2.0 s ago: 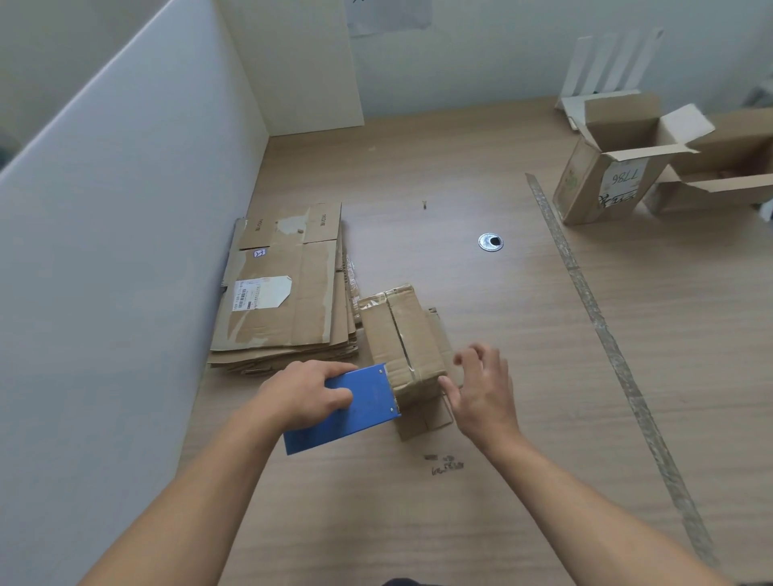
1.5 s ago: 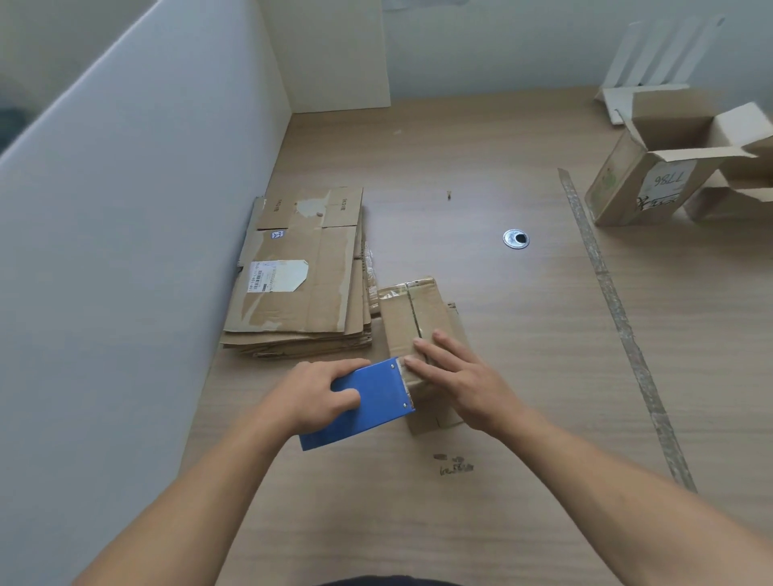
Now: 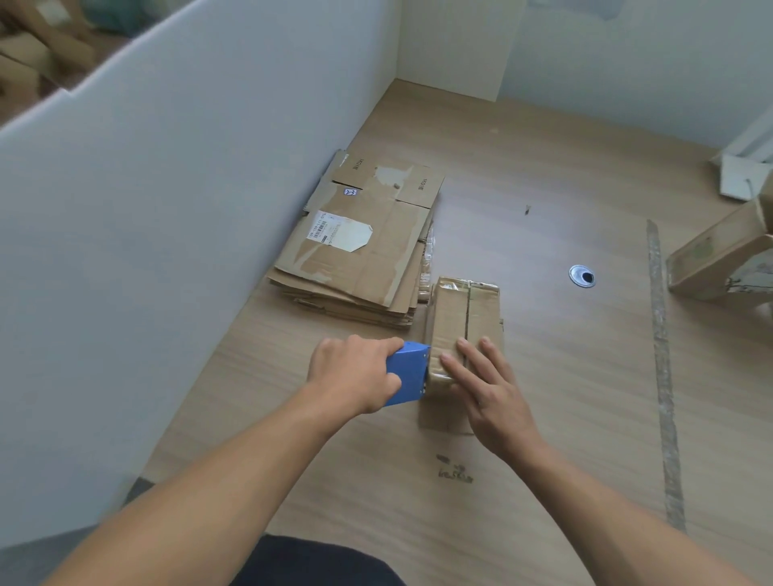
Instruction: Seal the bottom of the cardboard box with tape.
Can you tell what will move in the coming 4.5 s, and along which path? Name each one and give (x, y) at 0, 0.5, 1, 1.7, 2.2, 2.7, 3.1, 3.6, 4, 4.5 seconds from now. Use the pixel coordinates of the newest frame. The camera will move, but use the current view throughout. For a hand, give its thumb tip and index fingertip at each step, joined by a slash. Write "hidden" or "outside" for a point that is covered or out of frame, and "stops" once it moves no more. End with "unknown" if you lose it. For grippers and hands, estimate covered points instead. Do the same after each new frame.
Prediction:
blue tape dispenser: (399, 372) (385, 361) (349, 342) (315, 364) (312, 362) (306, 375) stops
small cardboard box: (464, 342) (468, 342) (469, 346) (436, 377) (428, 382) (429, 405) (427, 403) (434, 411) (432, 408) (422, 406)
left hand: (386, 367)/(399, 339) (388, 358)/(396, 342) (383, 351)/(393, 337) (310, 383)/(321, 331) (321, 373)/(320, 344) (379, 380)/(386, 363) (389, 425)/(387, 371) (378, 408)/(373, 392) (377, 389)/(374, 409) (425, 380)/(365, 328)
right hand: (459, 381)/(446, 354) (452, 379)/(445, 350) (459, 378)/(443, 344) (418, 409)/(418, 363) (472, 350)/(486, 317) (471, 382)/(485, 349) (472, 383)/(490, 351) (482, 427)/(499, 389) (465, 429)/(492, 392) (450, 389)/(495, 368)

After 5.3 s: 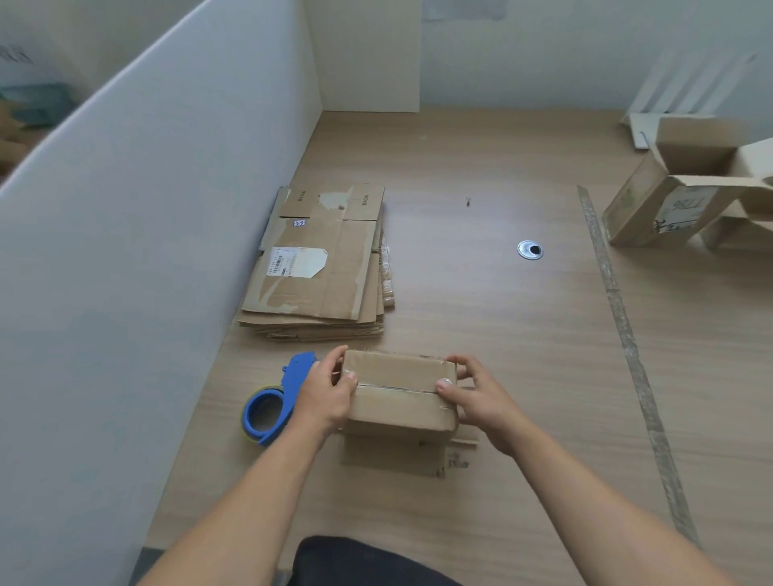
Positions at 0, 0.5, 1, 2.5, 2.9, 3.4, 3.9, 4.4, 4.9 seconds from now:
small cardboard box: (399, 404) (403, 408) (405, 410) (406, 403) (406, 401) (421, 365) (425, 348) (419, 344) (411, 334)
left hand: (353, 372)/(349, 347) (357, 374)/(364, 359) (356, 370)/(360, 355) (374, 395)/(349, 364) (367, 396)/(357, 383) (376, 387)/(363, 346) (381, 373)/(365, 343) (363, 354)/(361, 334) (346, 329)/(342, 311)
right hand: (433, 382)/(437, 363) (440, 376)/(442, 372) (448, 352)/(443, 371) (450, 430)/(465, 387) (454, 418)/(463, 388) (475, 384)/(490, 353) (493, 365)/(496, 351) (481, 370)/(474, 351) (463, 375)/(479, 336)

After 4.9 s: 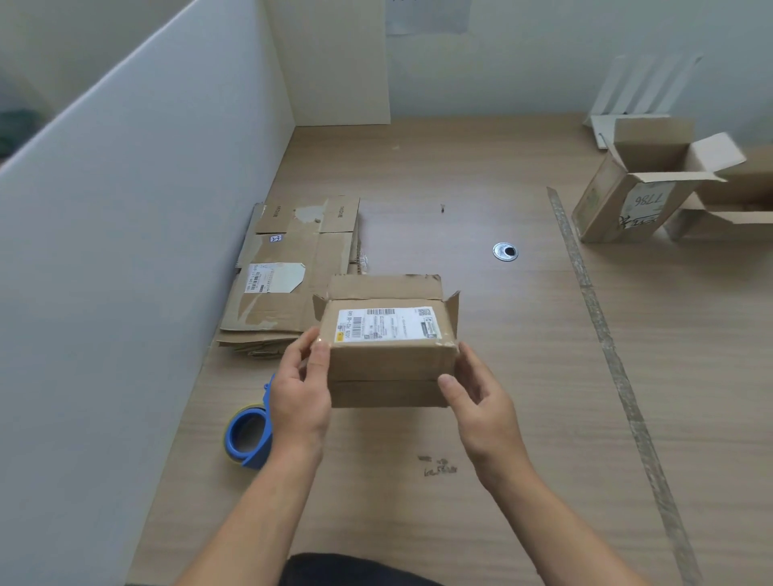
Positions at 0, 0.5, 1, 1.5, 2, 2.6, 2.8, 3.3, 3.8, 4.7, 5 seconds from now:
small cardboard box: (388, 343) (406, 372) (404, 385) (411, 378) (393, 378) (403, 382) (415, 381) (411, 397) (403, 416) (402, 424) (399, 427)
left hand: (322, 343)/(317, 325) (357, 385)/(344, 334) (353, 371)/(334, 339) (371, 363)/(349, 327) (333, 347)/(323, 334) (359, 369)/(339, 327) (349, 383)/(349, 346) (342, 389)/(351, 380) (325, 414)/(324, 407) (338, 428)/(327, 400) (325, 430)/(332, 427)
right hand: (442, 381)/(455, 341) (474, 364)/(472, 348) (470, 363)/(472, 343) (474, 366)/(476, 346) (451, 358)/(464, 320) (445, 359)/(471, 318) (466, 349)/(471, 358) (492, 356)/(470, 363) (477, 395)/(492, 381) (457, 411)/(467, 403) (435, 400)/(434, 385)

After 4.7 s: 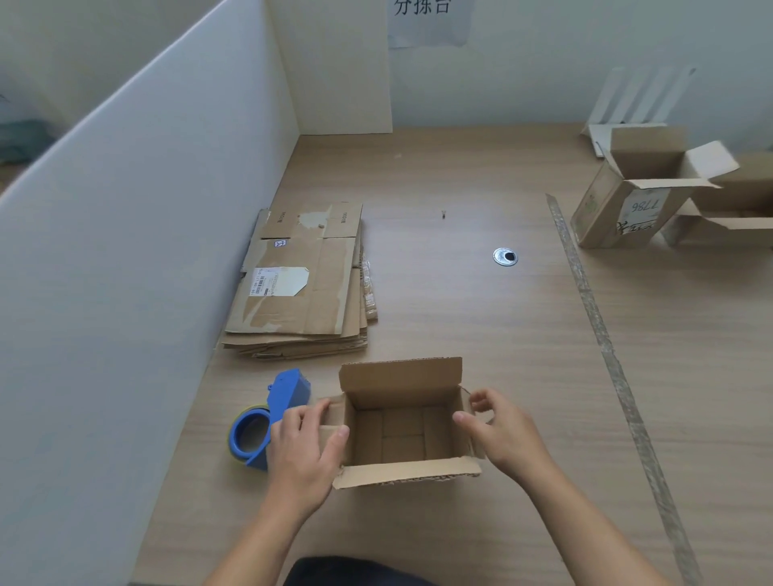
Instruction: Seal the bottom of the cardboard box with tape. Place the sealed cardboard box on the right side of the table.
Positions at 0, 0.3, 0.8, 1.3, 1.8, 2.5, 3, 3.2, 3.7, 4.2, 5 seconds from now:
small cardboard box: (403, 424) (401, 426) (402, 429) (407, 433) (409, 418) (454, 408) (599, 391) (694, 371) outside outside outside
left hand: (341, 426)/(330, 400) (328, 428)/(335, 425) (373, 485)/(365, 440) (375, 499)/(361, 472) (355, 467)/(351, 461) (375, 448)/(387, 429) (516, 412)/(516, 399) (609, 374)/(597, 368) (738, 285)/(720, 278) (749, 278)/(736, 271) (620, 290)/(607, 280)
right hand: (458, 411)/(468, 403) (436, 399)/(435, 385) (414, 385)/(413, 359) (415, 375)/(411, 375) (374, 465)/(372, 434) (415, 502)/(413, 462) (573, 479)/(578, 428) (673, 433)/(669, 388) outside outside (674, 305)/(693, 301)

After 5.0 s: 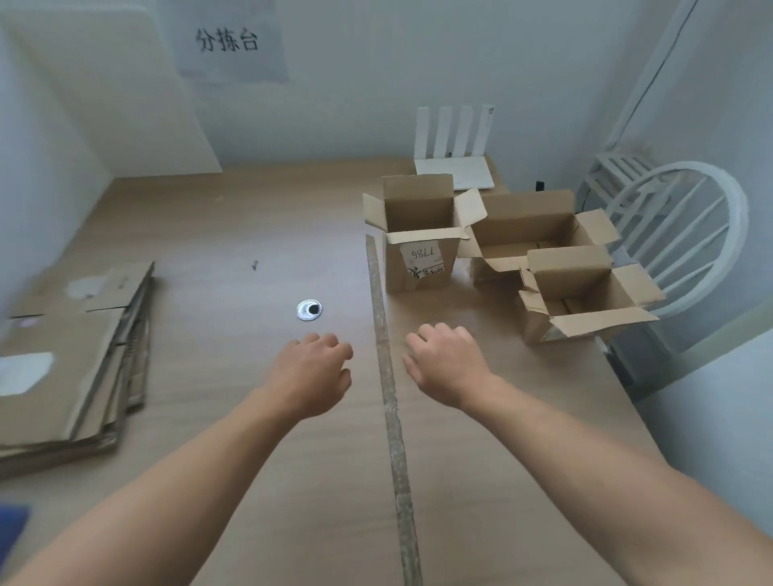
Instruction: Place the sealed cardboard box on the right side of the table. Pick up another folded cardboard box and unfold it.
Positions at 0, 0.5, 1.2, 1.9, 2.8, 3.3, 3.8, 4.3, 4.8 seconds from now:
larger cardboard box with torn white label: (63, 356) (63, 356) (72, 361) (26, 360) (101, 569) (163, 546) (139, 550) (156, 547) (149, 549)
left hand: (349, 363)/(350, 348) (54, 455)/(69, 442) outside outside outside outside outside outside outside/(10, 569)
right hand: (413, 369)/(425, 364) (124, 432)/(146, 418) (37, 416)/(78, 390) outside outside outside outside/(198, 546) (187, 573)/(244, 490) outside/(169, 518)

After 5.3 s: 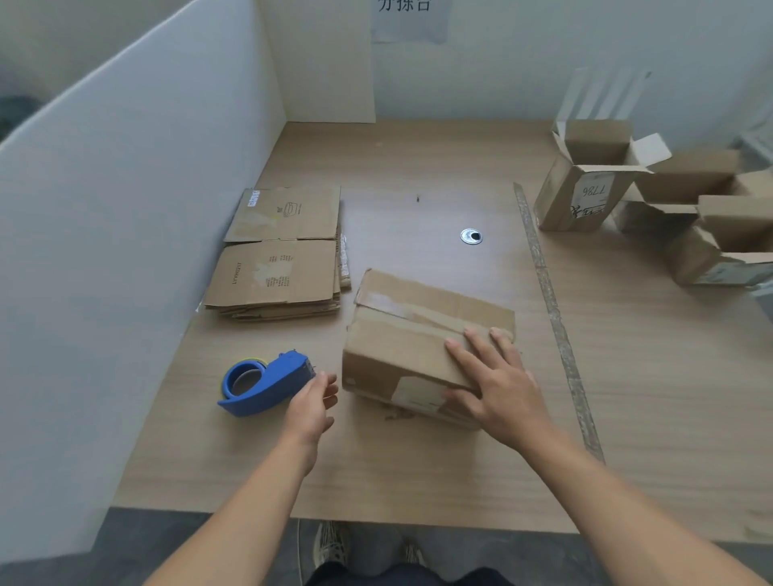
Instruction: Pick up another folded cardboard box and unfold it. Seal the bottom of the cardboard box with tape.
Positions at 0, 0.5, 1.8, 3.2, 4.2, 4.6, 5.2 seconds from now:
blue tape dispenser: (266, 383) (266, 383) (257, 366) (349, 385) (359, 391) (365, 385) (373, 390)
larger cardboard box with torn white label: (425, 350) (442, 363) (385, 414) stops
left hand: (322, 374)/(338, 376) (356, 371)/(363, 379) (280, 374)/(264, 341) (332, 414)/(366, 378) (369, 407)/(380, 386) (365, 413)/(391, 378) (387, 392)/(417, 363)
right hand: (443, 388)/(449, 335) (486, 410)/(490, 354) (396, 448)/(395, 416) (402, 393)/(395, 369) (484, 404)/(493, 416) (487, 395)/(498, 409) (465, 419)/(471, 427)

